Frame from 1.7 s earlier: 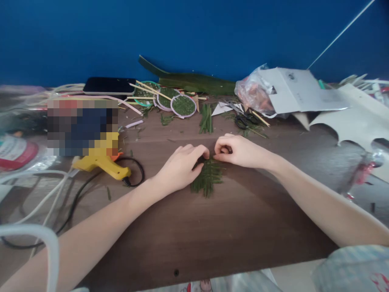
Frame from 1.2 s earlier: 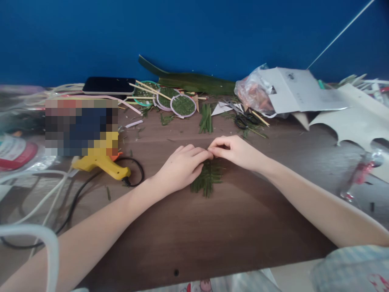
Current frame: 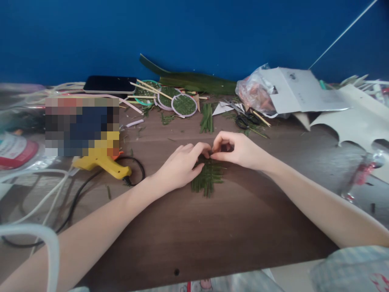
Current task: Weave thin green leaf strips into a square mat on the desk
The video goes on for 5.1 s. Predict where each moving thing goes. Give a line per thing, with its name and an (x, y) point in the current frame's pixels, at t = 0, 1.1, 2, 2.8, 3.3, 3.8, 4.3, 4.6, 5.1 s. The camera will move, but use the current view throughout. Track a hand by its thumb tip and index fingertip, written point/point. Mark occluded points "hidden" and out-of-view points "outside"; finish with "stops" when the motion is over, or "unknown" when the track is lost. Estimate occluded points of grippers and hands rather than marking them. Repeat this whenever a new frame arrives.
woven green leaf mat: (207, 173) (206, 173) (205, 173) (204, 170) (202, 164) stops
left hand: (199, 164)/(208, 154) (200, 165)/(206, 157) (200, 165)/(205, 159) (198, 162)/(204, 155) (194, 163)/(189, 154) stops
right hand: (212, 158)/(217, 153) (215, 154)/(215, 156) (215, 160)/(214, 157) (212, 151)/(211, 149) (207, 157)/(210, 154) (207, 158)/(211, 155) (208, 157)/(208, 152) stops

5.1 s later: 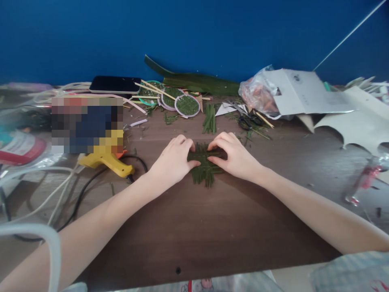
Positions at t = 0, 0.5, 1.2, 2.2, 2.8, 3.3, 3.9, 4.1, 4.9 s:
left hand: (197, 163)/(192, 154) (194, 160)/(190, 152) (193, 162)/(189, 154) (193, 160)/(191, 159) stops

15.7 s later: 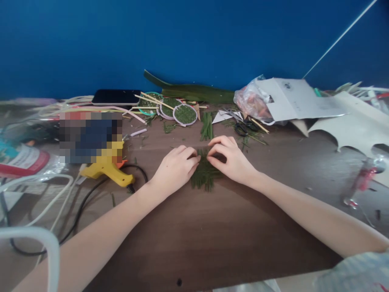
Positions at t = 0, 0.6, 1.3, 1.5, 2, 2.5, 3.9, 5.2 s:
thin green leaf strip: hidden hidden hidden (207, 121) (211, 114) (204, 134) (203, 146) (203, 154)
left hand: (198, 162)/(198, 161) (197, 165)/(196, 165) (197, 164)/(195, 165) (197, 164)/(195, 164) (196, 164)/(194, 165) (193, 162)/(198, 163) (192, 166)/(190, 151) (192, 166)/(191, 154)
right hand: (210, 157)/(211, 158) (210, 135)/(214, 134) (202, 128)/(206, 128) (208, 128)/(207, 130) (216, 128)/(218, 122) (212, 144)/(213, 145) (217, 150)/(222, 153) (217, 156)/(218, 158)

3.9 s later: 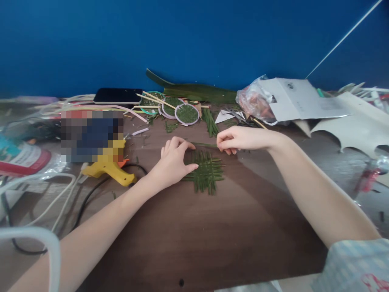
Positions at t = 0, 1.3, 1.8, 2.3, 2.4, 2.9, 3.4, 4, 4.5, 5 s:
thin green leaf strip: (205, 145) (206, 153) (203, 152) (204, 154) (204, 154) (204, 157) stops
left hand: (194, 165)/(193, 151) (195, 165)/(194, 153) (195, 166)/(195, 149) (195, 165)/(194, 153) (195, 165)/(194, 154) (196, 166)/(194, 157) (196, 166)/(196, 158) (195, 165)/(199, 159) stops
right hand: (220, 150)/(225, 153) (220, 156)/(221, 157) (217, 156)/(219, 158) (217, 159)/(222, 160) (217, 159)/(221, 160) (218, 162)/(223, 163) (213, 160)/(225, 161) stops

